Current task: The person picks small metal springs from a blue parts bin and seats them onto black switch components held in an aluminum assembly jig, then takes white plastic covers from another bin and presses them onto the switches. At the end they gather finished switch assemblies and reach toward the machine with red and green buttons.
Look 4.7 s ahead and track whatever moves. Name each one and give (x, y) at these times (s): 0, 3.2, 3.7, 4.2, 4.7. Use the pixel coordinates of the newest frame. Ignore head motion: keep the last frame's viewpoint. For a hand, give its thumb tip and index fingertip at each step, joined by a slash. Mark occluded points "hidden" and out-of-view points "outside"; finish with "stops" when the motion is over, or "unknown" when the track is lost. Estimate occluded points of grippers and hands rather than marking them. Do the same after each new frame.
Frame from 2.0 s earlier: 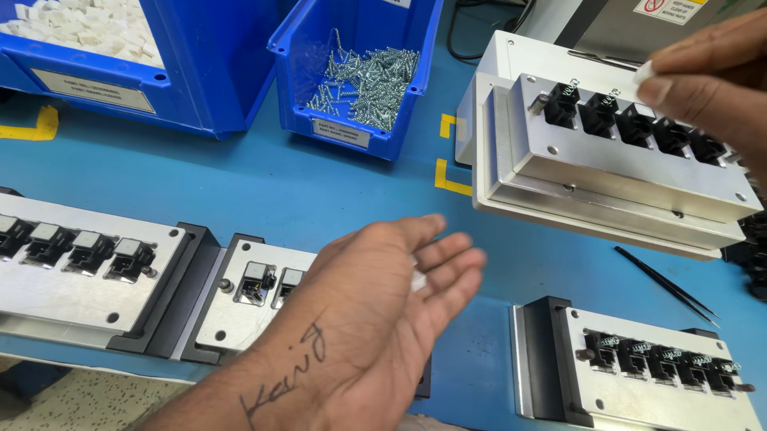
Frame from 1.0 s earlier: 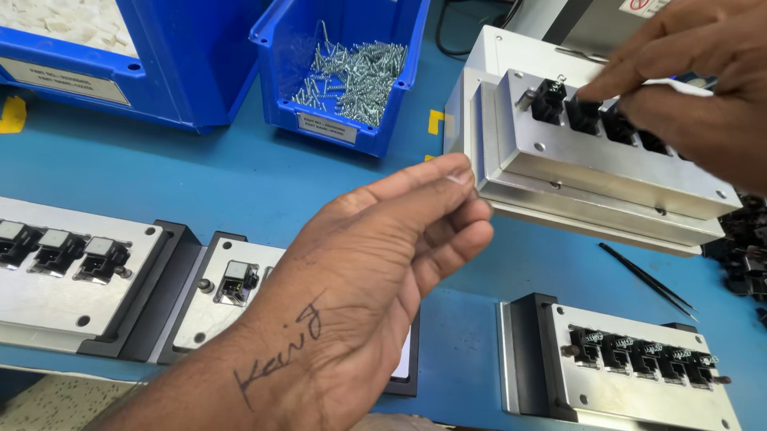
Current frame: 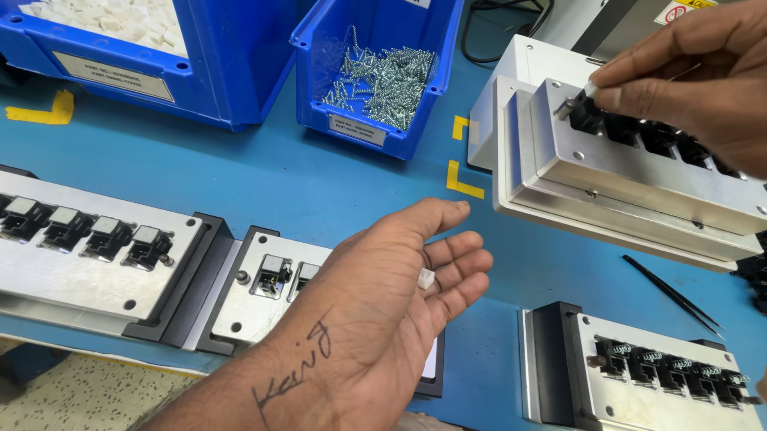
small white plastic cover: (425, 279) (627, 419) (716, 335) (727, 384) (701, 362)
handful of white plastic covers: hidden hidden hidden outside (649, 425)
left hand: (448, 201)/(448, 236) (405, 16)/(360, 45) (731, 324)/(702, 365) (694, 399)/(687, 417) (690, 357)/(687, 388)
right hand: (617, 89)/(612, 83) (660, 430)/(648, 403) (763, 370)/(758, 354) (761, 410)/(747, 392) (729, 392)/(711, 379)

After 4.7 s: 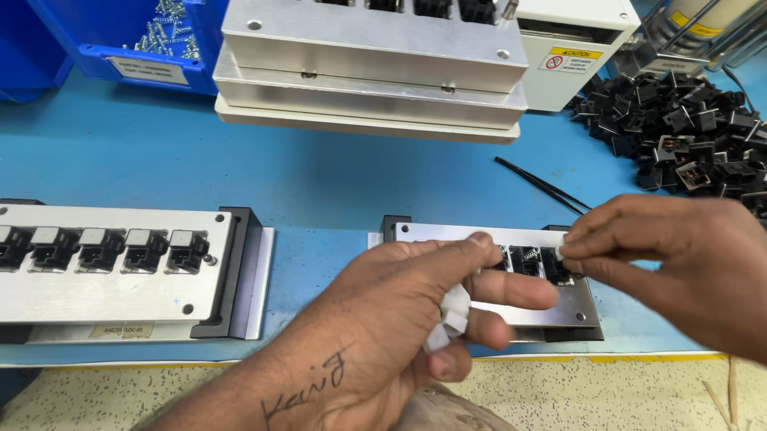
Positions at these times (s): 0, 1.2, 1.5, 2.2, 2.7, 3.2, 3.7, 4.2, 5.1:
small white plastic cover: hidden (568, 231) (549, 240) (524, 233) (501, 227) (516, 237) (520, 243) (525, 251) hidden
small white plastic cover: hidden hidden hidden hidden hidden hidden (407, 247) (434, 233) (479, 256)
handful of white plastic covers: (449, 317) (351, 233) (374, 240) hidden hidden (386, 248) (387, 257) (408, 251) hidden
left hand: (476, 240)/(498, 273) (365, 188)/(373, 204) (371, 202)/(387, 207) (430, 162)/(436, 233) (440, 187)/(446, 251) (378, 220)/(393, 221) (405, 225)/(407, 222) (423, 214)/(431, 209) (467, 280)/(489, 288)
right hand: (583, 271)/(569, 262) (593, 244)/(580, 238) (571, 256)/(559, 252) (568, 272)/(539, 251) (510, 246)/(525, 190) (539, 262)/(533, 250) (549, 277)/(517, 255) (469, 265)/(483, 206) (506, 268)/(504, 260)

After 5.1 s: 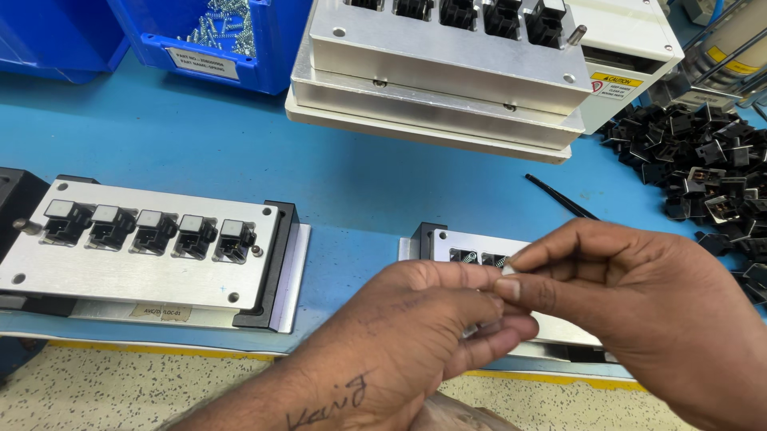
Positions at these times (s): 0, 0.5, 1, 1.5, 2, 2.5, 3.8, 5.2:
black switch assembly: (464, 257) (464, 257) (464, 257) (464, 257) (464, 257) (464, 257) (464, 257) (502, 263)
black switch assembly: (527, 279) (527, 279) (527, 279) (527, 279) (527, 279) (527, 279) (527, 279) (615, 251)
small white plastic cover: (508, 272) (515, 250) hidden hidden hidden hidden hidden hidden
small white plastic cover: hidden hidden hidden (456, 245) (481, 247) (502, 249) (506, 258) (506, 258)
handful of white plastic covers: hidden hidden hidden (409, 287) (419, 310) (375, 273) hidden hidden
left hand: (503, 294)/(522, 304) (478, 281)/(485, 290) (451, 244)/(463, 255) (430, 219)/(454, 231) (434, 253)/(453, 279) (401, 206)/(406, 236) (396, 119)/(402, 5) (520, 291)/(508, 244)
right hand: (536, 286)/(532, 277) (541, 277)/(530, 262) (536, 283)/(499, 257) (471, 260)/(480, 224) (475, 268)/(464, 258) (520, 272)/(507, 257) (537, 319)/(547, 272) (613, 255)/(595, 244)

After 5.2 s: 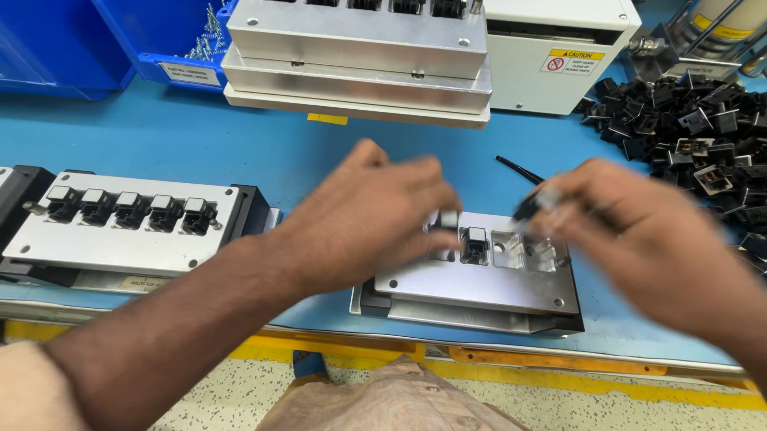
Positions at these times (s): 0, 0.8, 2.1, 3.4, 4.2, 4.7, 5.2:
black switch assembly: (406, 5) (406, 5) (406, 5) outside hidden hidden hidden
black switch assembly: (448, 7) (448, 7) outside hidden hidden hidden hidden
black switch assembly: (475, 244) (362, 241) hidden hidden hidden hidden hidden
black switch assembly: (535, 206) (488, 188) hidden hidden hidden hidden hidden
small white plastic cover: (477, 235) (352, 234) hidden hidden hidden hidden hidden
handful of black switch assemblies: hidden (346, 222) outside hidden (11, 53) (33, 50) (93, 43)
left hand: (460, 257)/(453, 214) (334, 159)/(361, 177) outside outside outside outside outside
right hand: (548, 216)/(539, 210) (483, 199)/(479, 187) outside outside outside (434, 22)/outside outside

